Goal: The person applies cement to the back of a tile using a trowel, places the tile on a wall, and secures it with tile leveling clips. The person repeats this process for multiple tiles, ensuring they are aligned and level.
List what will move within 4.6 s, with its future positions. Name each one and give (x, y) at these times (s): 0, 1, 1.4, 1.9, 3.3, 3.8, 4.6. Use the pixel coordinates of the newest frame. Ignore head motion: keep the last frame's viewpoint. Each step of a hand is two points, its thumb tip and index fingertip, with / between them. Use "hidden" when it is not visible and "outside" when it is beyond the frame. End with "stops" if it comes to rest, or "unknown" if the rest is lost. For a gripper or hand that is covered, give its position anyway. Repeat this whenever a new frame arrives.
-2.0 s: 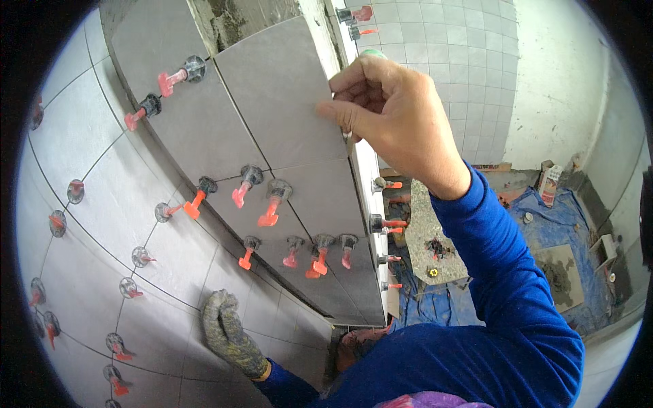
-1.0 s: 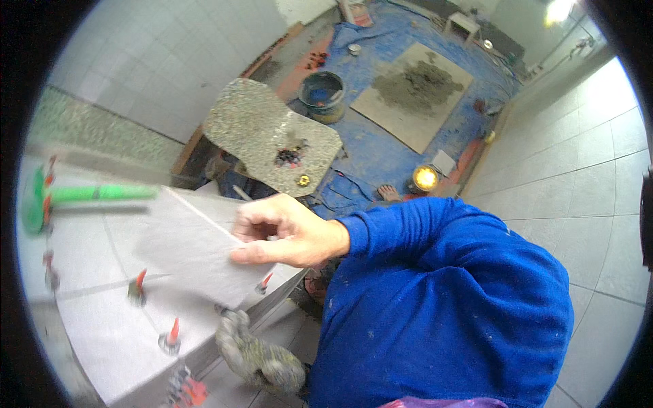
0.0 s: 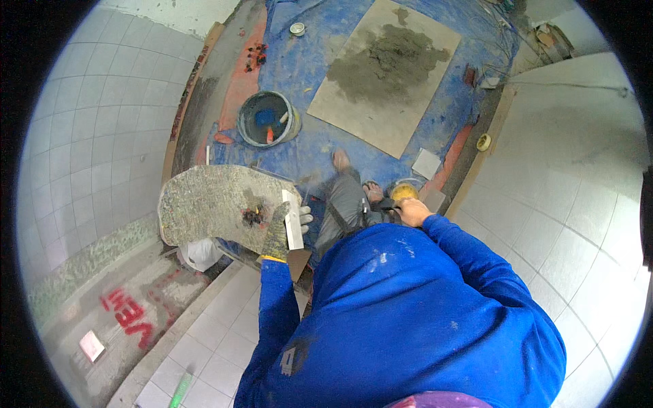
small grey tile with ribbed white back: (293, 219) (283, 153) (271, 136) (277, 153) (318, 74) (333, 72) (329, 69)
trowel with blue and white handle: (279, 121) (279, 121) (275, 116) (269, 110) (409, 118) (389, 138) (380, 117)
left hand: (279, 202)/(299, 201) (250, 144)/(275, 145) (260, 146)/(262, 139) (268, 167)/(263, 161) (333, 74)/(322, 68) (346, 69)/(335, 67) (311, 60)/(325, 54)
right hand: (394, 213)/(396, 208) (406, 113)/(404, 119) (282, 115)/(281, 114) (261, 89)/(262, 87) (400, 133)/(409, 129) (380, 152)/(389, 151) (374, 129)/(385, 125)

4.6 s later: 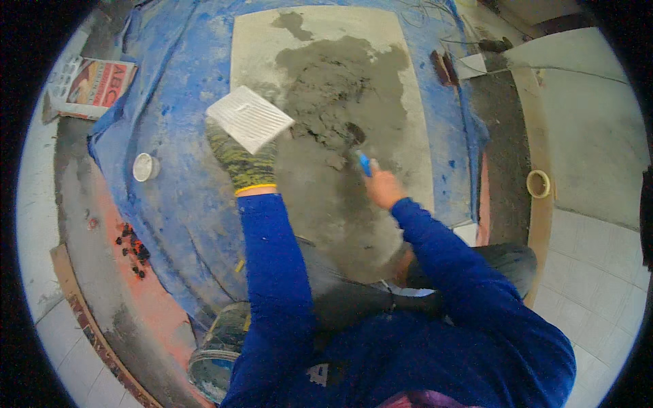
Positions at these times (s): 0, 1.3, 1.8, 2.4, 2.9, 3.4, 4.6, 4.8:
small grey tile with ribbed white back: (250, 118) (243, 115) (257, 113) (351, 134) (315, 125) (242, 117) (310, 122) (311, 126)
trowel with blue and white handle: (360, 155) (364, 142) (389, 119) (400, 136) (395, 156) (388, 170) (380, 144) (379, 152)
left hand: (209, 119)/(228, 95) (205, 115)/(226, 94) (222, 110)/(240, 95) (307, 119)/(331, 101) (272, 124)/(289, 104) (207, 126)/(221, 96) (267, 110)/(295, 89) (270, 120)/(297, 94)
right hand: (366, 178)/(375, 163) (364, 147)/(365, 153) (399, 144)/(392, 138) (396, 152)/(399, 137) (391, 163)/(388, 147) (381, 186)/(387, 183) (377, 154)/(384, 139) (378, 157)/(377, 140)

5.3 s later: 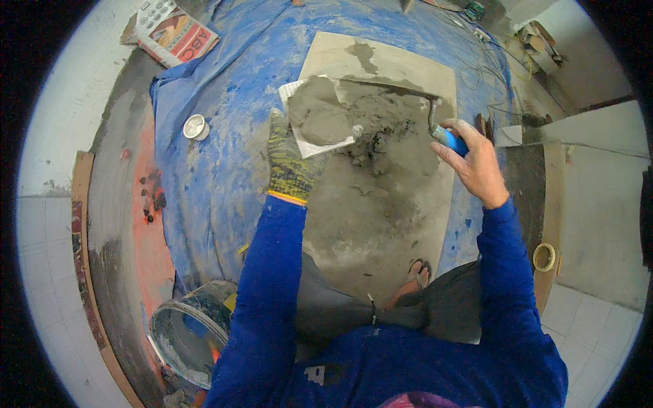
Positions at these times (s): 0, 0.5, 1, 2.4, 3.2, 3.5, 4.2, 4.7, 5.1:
small grey tile with ribbed white back: (317, 116) (332, 116) (350, 114) (354, 135) (318, 119) (315, 115) (343, 124) (340, 123) (321, 118)
trowel with blue and white handle: (438, 133) (421, 152) (432, 121) (455, 139) (434, 145) (416, 142) (455, 109) (432, 128) (410, 144)
left hand: (275, 112)/(308, 94) (282, 110)/(327, 92) (306, 105)/(348, 90) (318, 120)/(357, 113) (287, 115)/(310, 97) (284, 109)/(310, 91) (306, 113)/(342, 101) (316, 109)/(341, 98) (297, 114)/(316, 101)
right hand: (438, 152)/(445, 129) (432, 170)/(432, 147) (440, 131)/(445, 122) (465, 147)/(468, 131) (447, 155)/(450, 136) (427, 155)/(431, 138) (463, 125)/(471, 109) (442, 140)/(449, 128) (418, 149)/(424, 146)

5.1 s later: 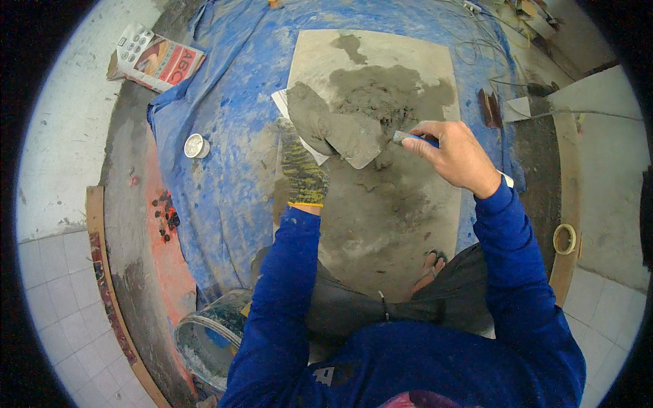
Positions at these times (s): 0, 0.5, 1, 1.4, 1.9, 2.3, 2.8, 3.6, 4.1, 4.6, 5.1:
small grey tile with ribbed white back: (308, 122) (301, 122) (308, 120) (318, 124) (317, 125) (316, 128) (303, 127) (323, 132) (313, 126) (318, 134) (316, 127)
trowel with blue and white handle: (399, 137) (434, 107) (424, 104) (408, 121) (407, 112) (400, 127) (412, 155) (408, 115) (403, 136) (400, 149) (412, 132)
right hand: (408, 141)/(416, 136) (440, 114)/(432, 124) (427, 122)/(433, 105) (427, 134)/(419, 114) (412, 126)/(415, 107) (403, 138)/(408, 120) (405, 163)/(414, 158) (401, 128)/(412, 123) (399, 157)/(407, 158) (401, 164)/(406, 147) (409, 147)/(419, 136)

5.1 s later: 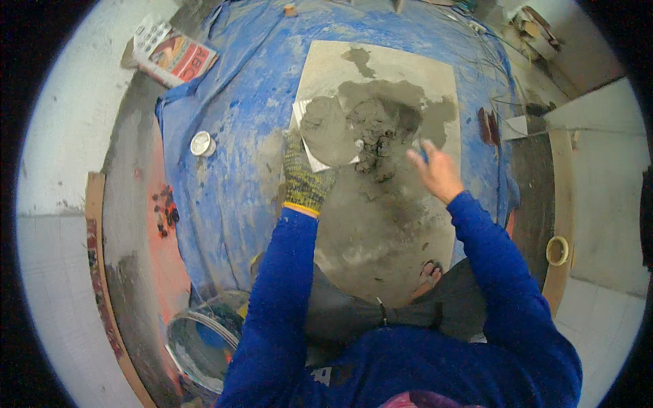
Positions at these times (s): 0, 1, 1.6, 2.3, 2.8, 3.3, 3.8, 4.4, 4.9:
small grey tile with ribbed white back: (326, 133) (328, 129) (326, 130) (286, 132) (280, 121) (298, 126) (307, 127) (328, 131) (312, 123)
trowel with blue and white handle: (416, 144) (403, 137) (418, 131) (369, 193) (380, 167) (403, 149) (392, 169) (405, 162) (393, 178)
left hand: (288, 129)/(319, 111) (290, 125)/(320, 107) (291, 129)/(315, 116) (266, 134)/(277, 117) (260, 129)/(270, 107) (273, 130)/(288, 112) (274, 134)/(297, 113) (292, 123)/(323, 108) (284, 124)/(307, 106)
right hand: (412, 158)/(422, 148) (413, 154)/(416, 134) (425, 143)/(426, 129) (376, 204)/(375, 181) (384, 181)/(385, 155) (401, 167)/(407, 149) (394, 180)/(395, 157) (406, 165)/(415, 158) (389, 185)/(392, 191)

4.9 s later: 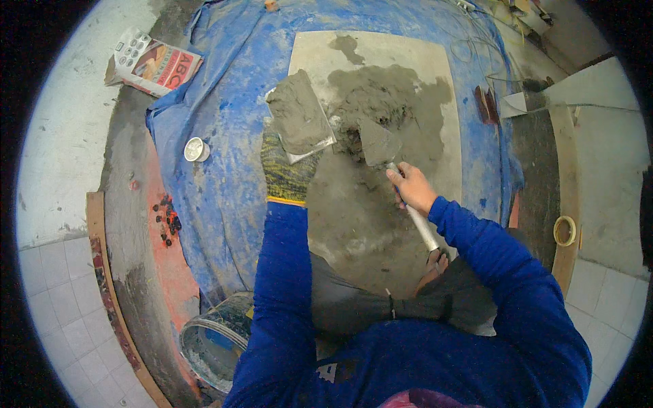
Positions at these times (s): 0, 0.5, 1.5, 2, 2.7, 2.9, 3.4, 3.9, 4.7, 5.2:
small grey tile with ribbed white back: (300, 117) (300, 115) (290, 256) (257, 271) hidden hidden hidden hidden hidden hidden
trowel with blue and white handle: (391, 166) (365, 219) (412, 218) (613, 185) hidden hidden hidden hidden hidden hidden
left hand: (271, 122)/(294, 101) (270, 121)/(290, 104) (245, 265)/(277, 224) (174, 280)/(261, 206) unknown
right hand: (387, 173)/(391, 179) (365, 222)/(368, 228) (412, 240)/(414, 218) (627, 271)/(609, 132) unknown

